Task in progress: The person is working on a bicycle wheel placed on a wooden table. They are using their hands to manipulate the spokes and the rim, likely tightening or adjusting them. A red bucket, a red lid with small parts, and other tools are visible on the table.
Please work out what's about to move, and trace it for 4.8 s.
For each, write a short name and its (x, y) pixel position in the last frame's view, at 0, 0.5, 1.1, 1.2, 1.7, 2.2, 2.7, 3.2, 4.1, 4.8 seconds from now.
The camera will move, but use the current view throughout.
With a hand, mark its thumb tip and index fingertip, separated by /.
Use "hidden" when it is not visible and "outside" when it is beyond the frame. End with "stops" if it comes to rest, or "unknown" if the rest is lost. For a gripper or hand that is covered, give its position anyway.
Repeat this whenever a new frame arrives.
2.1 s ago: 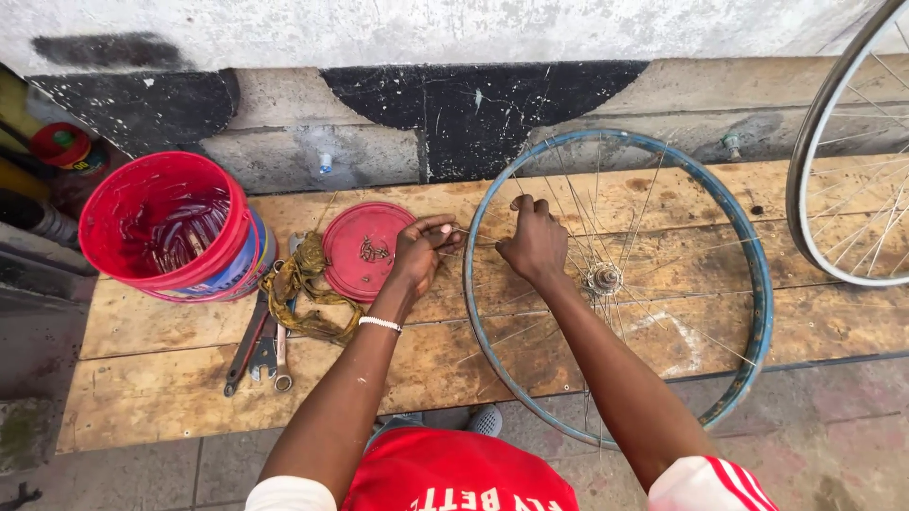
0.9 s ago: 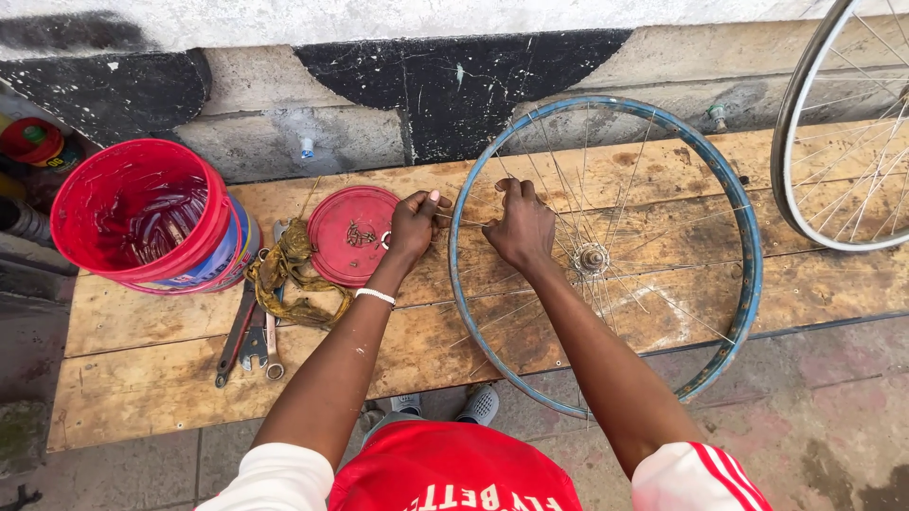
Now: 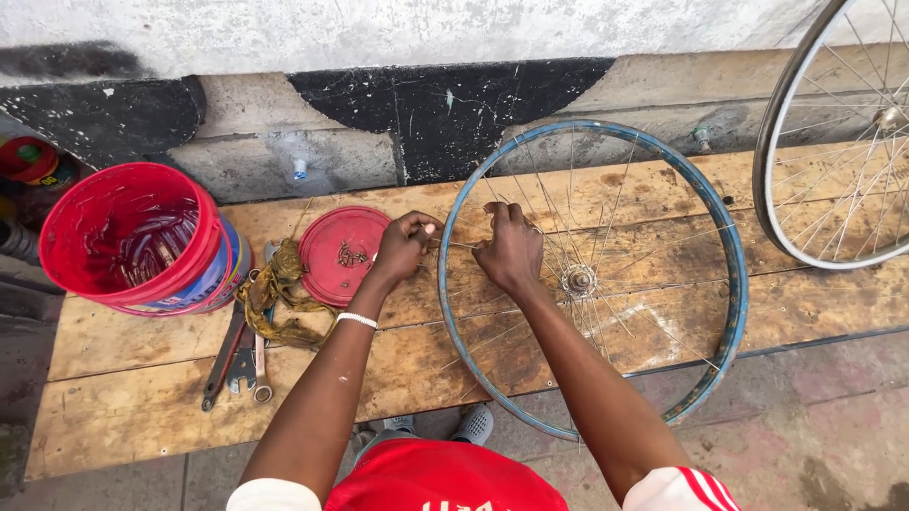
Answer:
left hand: (432, 226)/(441, 224) (419, 207)/(428, 210) (442, 192)/(438, 195) (444, 197)/(440, 191) (442, 195)/(441, 192) (443, 200)/(441, 195) (442, 188)/(441, 208) stops

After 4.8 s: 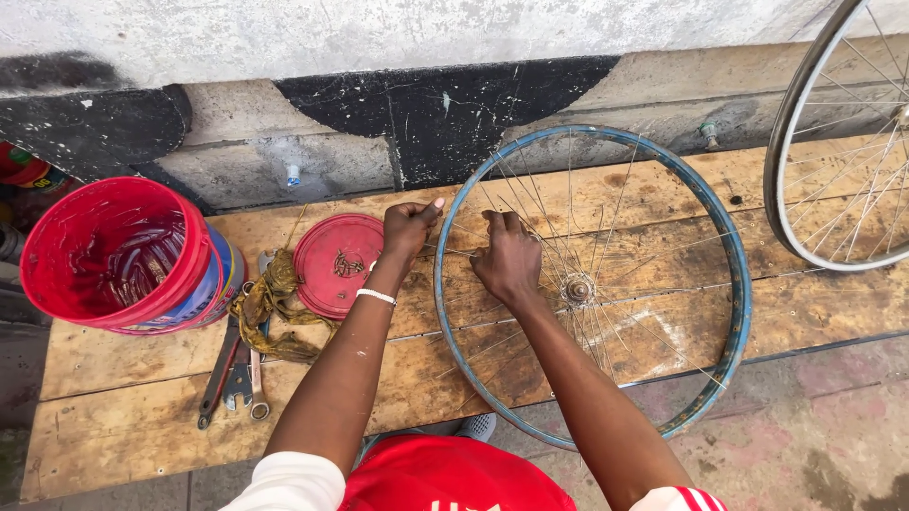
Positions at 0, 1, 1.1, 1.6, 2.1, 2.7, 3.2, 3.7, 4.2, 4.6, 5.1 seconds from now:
left hand: (440, 203)/(438, 213) (440, 199)/(434, 223) (433, 196)/(431, 223) (435, 205)/(439, 213) (452, 186)/(452, 192) (450, 193)/(451, 205) (439, 207)/(438, 217) (435, 222)/(428, 229) (441, 212)/(438, 222) (439, 198)/(445, 225) (443, 212)/(440, 232)
right hand: (480, 256)/(486, 218) (478, 256)/(484, 218) (479, 255)/(485, 218) (479, 255)/(484, 218) (479, 257)/(485, 218) (464, 273)/(477, 219) (486, 228)/(483, 216) (453, 213)/(460, 229) (466, 201)/(468, 217) stops

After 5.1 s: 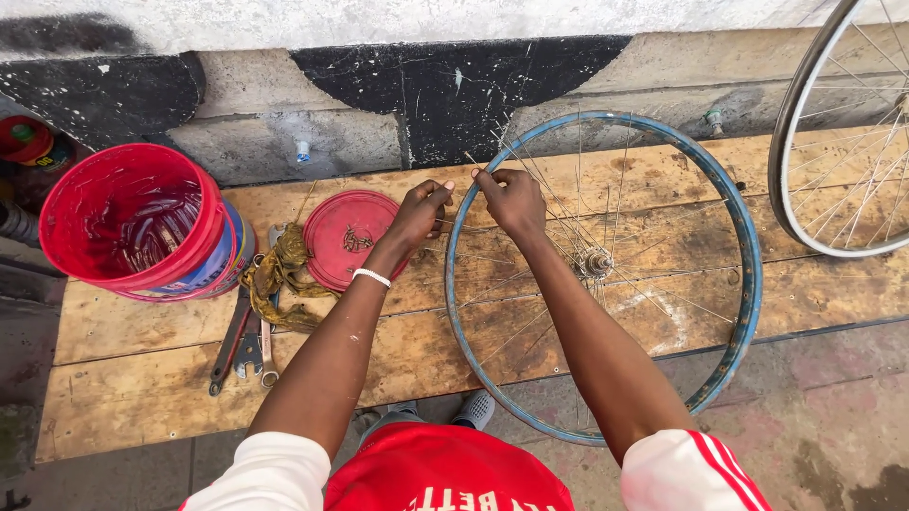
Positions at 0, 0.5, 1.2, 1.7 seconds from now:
left hand: (454, 183)/(450, 203) (457, 183)/(448, 200) (451, 163)/(449, 204) (460, 158)/(446, 205)

